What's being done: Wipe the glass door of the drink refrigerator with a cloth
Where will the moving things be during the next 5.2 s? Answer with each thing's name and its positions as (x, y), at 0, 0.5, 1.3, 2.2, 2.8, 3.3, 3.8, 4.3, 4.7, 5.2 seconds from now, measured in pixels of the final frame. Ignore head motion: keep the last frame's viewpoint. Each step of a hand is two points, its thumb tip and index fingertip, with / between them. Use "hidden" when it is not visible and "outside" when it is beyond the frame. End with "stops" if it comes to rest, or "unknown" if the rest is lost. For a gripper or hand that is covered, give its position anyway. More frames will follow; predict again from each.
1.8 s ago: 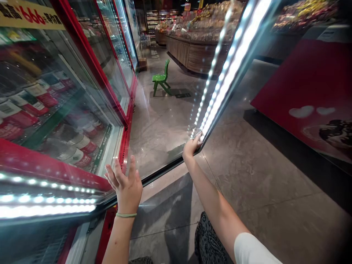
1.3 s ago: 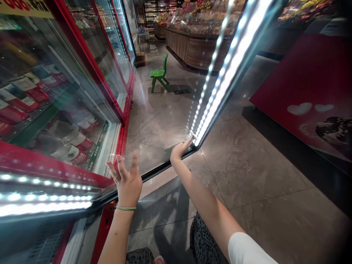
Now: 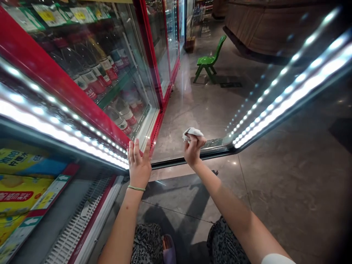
white cloth: (192, 134) (177, 150) (218, 152) (196, 152) (150, 154) (145, 154) (121, 163) (22, 93) (23, 110) hidden
red-framed glass refrigerator door: (171, 40) (172, 39) (182, 40) (171, 35) (148, 59) (144, 64) (105, 45) outside hidden hidden
left hand: (148, 155)/(149, 141) (149, 156)/(149, 141) (158, 156)/(152, 140) (146, 158)/(148, 144) (120, 162)/(125, 147) (114, 163)/(119, 148) (78, 175)/(84, 160) (46, 177)/(34, 163) (23, 194)/(15, 178) (54, 176)/(45, 161)
right hand: (179, 147)/(176, 142) (180, 156)/(176, 155) (222, 151)/(216, 150) (191, 155)/(191, 152) (153, 160)/(148, 160) (154, 161)/(145, 159) (129, 163)/(123, 166) (58, 131)/(24, 127) (47, 136)/(26, 140) unknown

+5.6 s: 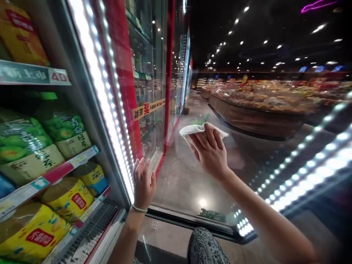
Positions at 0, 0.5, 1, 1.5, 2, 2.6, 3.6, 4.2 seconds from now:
white cloth: (202, 131) (255, 163) (292, 175) (294, 129) (279, 75) (252, 54) outside outside
red-framed glass refrigerator door: (198, 84) (240, 85) (253, 88) (227, 66) outside outside outside outside
left hand: (154, 173)/(150, 161) (217, 159)/(233, 146) (233, 158)/(253, 146) (230, 146)/(241, 132) (222, 71)/(237, 42) outside outside outside
right hand: (187, 155)/(179, 144) (245, 171)/(242, 161) (268, 176)/(292, 168) (266, 142)/(288, 129) (253, 96)/(254, 82) (254, 61)/(242, 53) outside outside

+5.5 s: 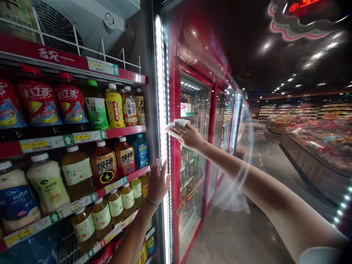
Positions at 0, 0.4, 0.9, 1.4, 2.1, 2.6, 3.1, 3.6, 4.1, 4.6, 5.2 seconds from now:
white cloth: (177, 126) (173, 147) (223, 128) (212, 217) (208, 243) (181, 212) (256, 225) outside outside hidden hidden
red-framed glass refrigerator door: (223, 183) (226, 195) (231, 176) (227, 185) (218, 191) (212, 193) (219, 190) (231, 177) (249, 200) outside (75, 257)
left hand: (168, 174)/(168, 161) (167, 174)/(168, 161) (195, 188)/(195, 171) (183, 225)/(180, 205) (171, 252)/(169, 230) (166, 253)/(162, 232) (178, 252)/(175, 231) outside unknown
right hand: (178, 138)/(169, 130) (177, 154)/(168, 149) (217, 145)/(211, 129) (224, 229)/(203, 220) (223, 261)/(202, 247) (191, 229)/(178, 223) unknown

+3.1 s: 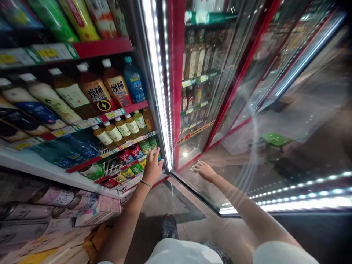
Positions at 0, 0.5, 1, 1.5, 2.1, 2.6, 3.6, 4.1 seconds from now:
red-framed glass refrigerator door: (220, 132) (242, 119) (242, 139) (160, 229) (66, 150) (101, 129) (69, 84) (69, 84)
left hand: (162, 160)/(162, 150) (346, 222)/(321, 193) unknown

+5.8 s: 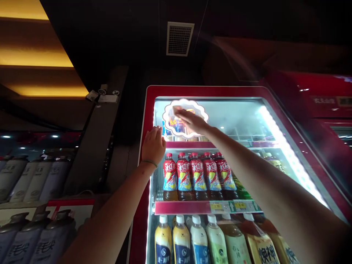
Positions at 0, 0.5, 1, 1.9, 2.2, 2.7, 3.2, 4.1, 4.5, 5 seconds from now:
white cloth: (177, 111) (187, 109) (204, 107) (238, 104) (235, 109) (257, 106) (246, 105) (194, 114) (288, 123) (225, 117)
left hand: (162, 137)/(164, 128) (161, 137)/(161, 129) (162, 138)/(163, 129) (216, 139)/(217, 130) (216, 139)/(216, 130) (216, 139)/(216, 130) (206, 138)/(200, 129) (180, 159)/(181, 148) (203, 167)/(206, 155) (174, 172)/(175, 157)
right hand: (180, 117)/(171, 112) (187, 118)/(179, 112) (201, 118)/(194, 109) (236, 115)/(229, 107) (239, 118)/(230, 110) (260, 115)/(253, 107) (242, 113)/(238, 105) (194, 125)/(188, 116) (280, 131)/(276, 122) (218, 129)/(217, 116)

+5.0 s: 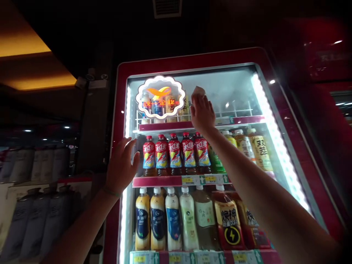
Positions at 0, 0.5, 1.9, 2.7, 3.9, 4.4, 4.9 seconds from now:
white cloth: (198, 93) (118, 124) (294, 122) (268, 127) (270, 118) (285, 117) (267, 125)
left hand: (138, 153)/(139, 139) (115, 148)/(112, 131) (228, 159)/(227, 144) (234, 162)/(234, 146) (237, 163)/(241, 147) (249, 141)/(252, 124) (250, 139)/(246, 118)
right hand: (191, 107)/(191, 93) (128, 135)/(117, 128) (284, 142)/(275, 126) (277, 143)/(259, 132) (263, 126)/(257, 115) (281, 129)/(271, 118) (269, 128)/(260, 121)

